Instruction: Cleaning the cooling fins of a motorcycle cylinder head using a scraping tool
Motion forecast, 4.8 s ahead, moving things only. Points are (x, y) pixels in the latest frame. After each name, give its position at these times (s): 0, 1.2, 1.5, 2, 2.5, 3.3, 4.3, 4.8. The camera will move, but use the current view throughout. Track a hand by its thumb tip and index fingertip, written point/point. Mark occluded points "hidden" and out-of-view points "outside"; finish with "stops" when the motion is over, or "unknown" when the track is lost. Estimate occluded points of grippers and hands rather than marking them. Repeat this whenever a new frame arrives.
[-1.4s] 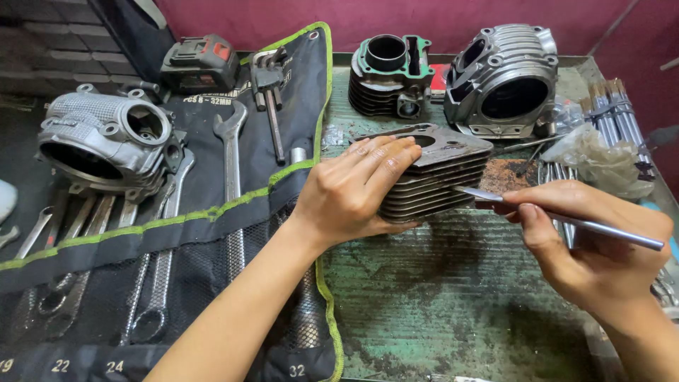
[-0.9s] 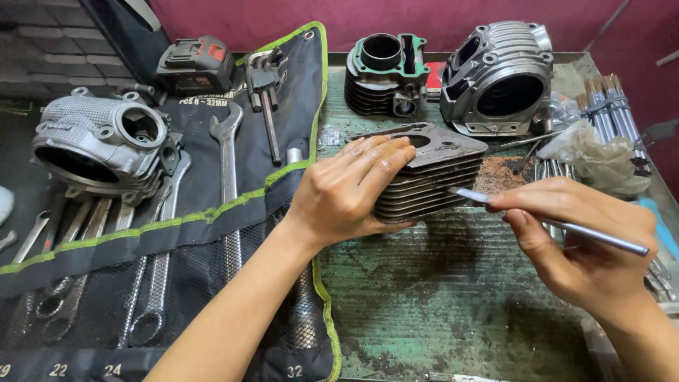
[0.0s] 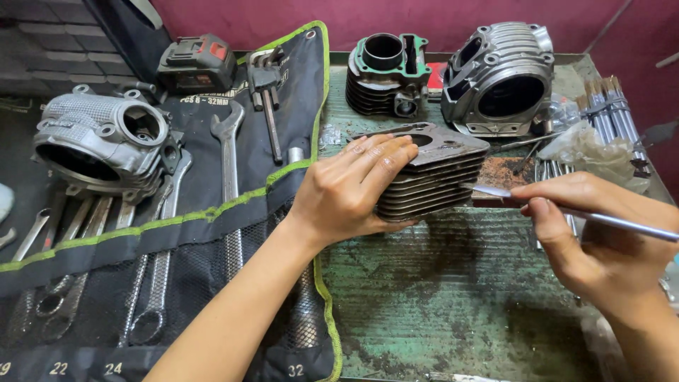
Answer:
thin silver-handled brush: (571, 210) (541, 223) (562, 211) (563, 214) (575, 211) (554, 228) (590, 183) (581, 190)
right hand: (537, 195)/(523, 193) (509, 219)/(491, 206) (527, 193)/(514, 192) (528, 196)/(518, 194) (556, 192)/(545, 190) (533, 223)/(520, 213) (612, 176)/(588, 175) (586, 187)/(568, 182)

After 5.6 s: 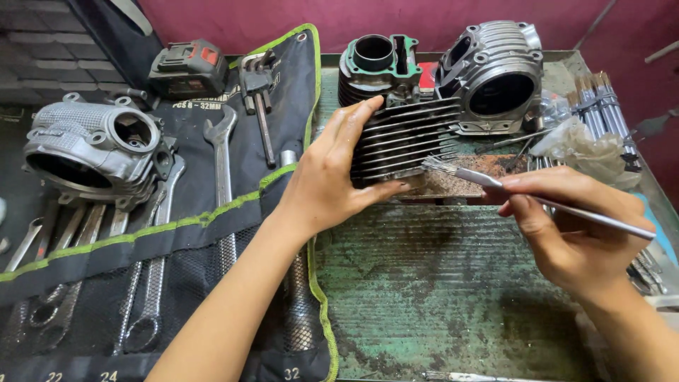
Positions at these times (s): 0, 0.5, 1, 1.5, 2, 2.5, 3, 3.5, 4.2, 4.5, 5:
black finned engine cylinder: (401, 143) (397, 128) stops
thin silver-handled brush: (539, 199) (513, 194) (522, 189) (504, 202) (501, 196) (517, 184) (550, 168) (530, 176) (536, 174) (521, 183) (544, 171)
left hand: (405, 186)/(378, 100) (397, 171)/(368, 88) (394, 173)/(367, 92) stops
right hand: (515, 196)/(512, 184) (512, 198)/(494, 180) (522, 184)/(503, 174) (495, 213)/(489, 187) (491, 198)/(484, 188) (510, 182)/(499, 173) (547, 156)/(538, 151) (527, 172)/(514, 169) (523, 172)/(522, 163) (510, 180)/(508, 173) (532, 164)/(531, 156)

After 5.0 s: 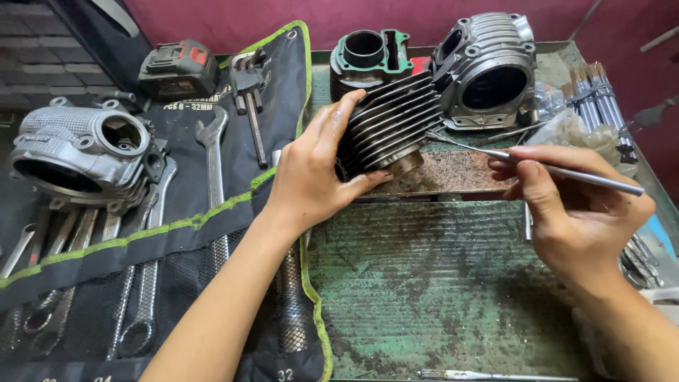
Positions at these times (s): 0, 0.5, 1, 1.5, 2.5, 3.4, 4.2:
black finned engine cylinder: (387, 126) (388, 126) (387, 126) (387, 126) (388, 127) (394, 136) (396, 139)
thin silver-handled brush: (535, 164) (525, 174) (506, 184) (500, 193) (498, 196) (523, 190) (557, 179)
left hand: (387, 173)/(359, 92) (387, 174)/(359, 92) (389, 175)/(360, 92) (387, 174)/(359, 92) (388, 176)/(360, 92) (387, 181)/(365, 100) (394, 184)/(373, 107)
right hand: (522, 158)/(522, 150) (516, 170)/(510, 163) (501, 186)/(493, 177) (494, 192)/(486, 186) (491, 195)/(484, 189) (508, 182)/(502, 176) (547, 175)/(528, 165)

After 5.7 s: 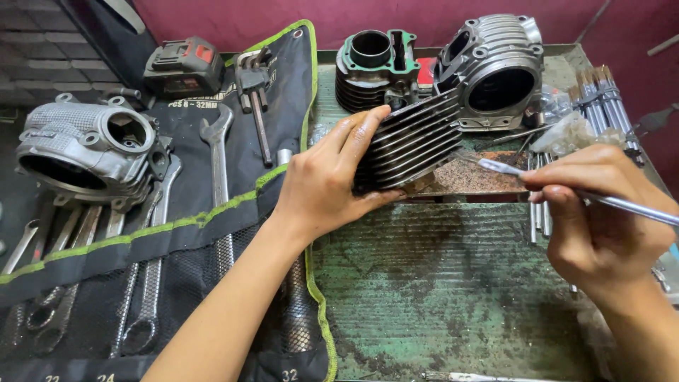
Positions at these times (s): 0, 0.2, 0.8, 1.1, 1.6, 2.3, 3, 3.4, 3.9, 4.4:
black finned engine cylinder: (404, 143) (404, 142) (404, 141) (404, 141) (402, 141) (402, 141) (402, 140) (400, 137) (398, 134) (396, 129)
thin silver-handled brush: (568, 188) (577, 163) (563, 170) (559, 201) (535, 226) (505, 226) (516, 223) (517, 234) (503, 203) (528, 185)
left hand: (400, 188)/(381, 110) (397, 187)/(379, 108) (398, 187)/(379, 107) (397, 186)/(380, 107) (397, 186)/(379, 107) (397, 186)/(377, 105) (396, 189)/(377, 105) (395, 184)/(373, 101) (385, 185)/(373, 96) (392, 174)/(368, 91)
right hand: (552, 182)/(535, 175) (562, 147)/(547, 154) (552, 153)/(541, 157) (546, 197)/(533, 185) (525, 228)/(508, 213) (497, 233)/(481, 214) (511, 224)/(493, 210) (513, 235)/(501, 221) (498, 203)/(493, 191) (520, 179)/(511, 172)

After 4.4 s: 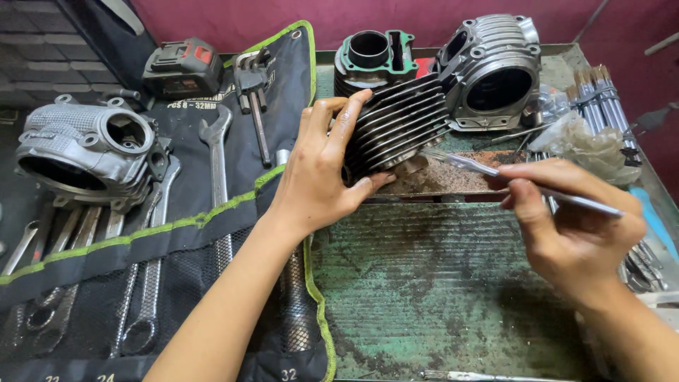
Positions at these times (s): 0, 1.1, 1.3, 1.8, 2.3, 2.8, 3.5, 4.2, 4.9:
thin silver-handled brush: (524, 184) (530, 187) (513, 201) (524, 204) (525, 197) (541, 176) (556, 164) (546, 159) (555, 176)
left hand: (390, 173)/(366, 91) (390, 176)/(368, 93) (390, 175)/(367, 92) (389, 178)/(368, 93) (390, 178)/(367, 93) (390, 177)/(369, 93) (391, 174)/(366, 92) (390, 175)/(365, 91) (375, 177)/(368, 91)
right hand: (517, 177)/(508, 171) (519, 179)/(514, 171) (501, 197)/(493, 187) (514, 198)/(510, 195) (515, 190)/(506, 183) (530, 169)/(521, 165) (552, 156)/(537, 156) (539, 150)/(526, 154) (566, 175)/(556, 167)

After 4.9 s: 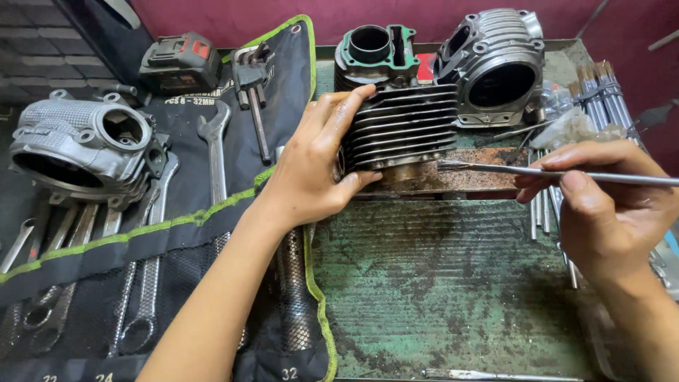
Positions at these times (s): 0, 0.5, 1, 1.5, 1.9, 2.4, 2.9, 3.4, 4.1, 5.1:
thin silver-handled brush: (559, 174) (518, 188) (542, 187) (543, 192) (540, 188) (553, 181) (541, 183) (553, 183) (558, 174) (569, 182)
right hand: (570, 173)/(560, 165) (514, 184)/(506, 182) (530, 175)/(519, 179) (535, 183)/(525, 185) (532, 180)/(520, 180) (548, 169)/(528, 171) (537, 181)/(519, 177) (553, 186)/(530, 177) (556, 166)/(534, 164) (565, 183)/(543, 179)

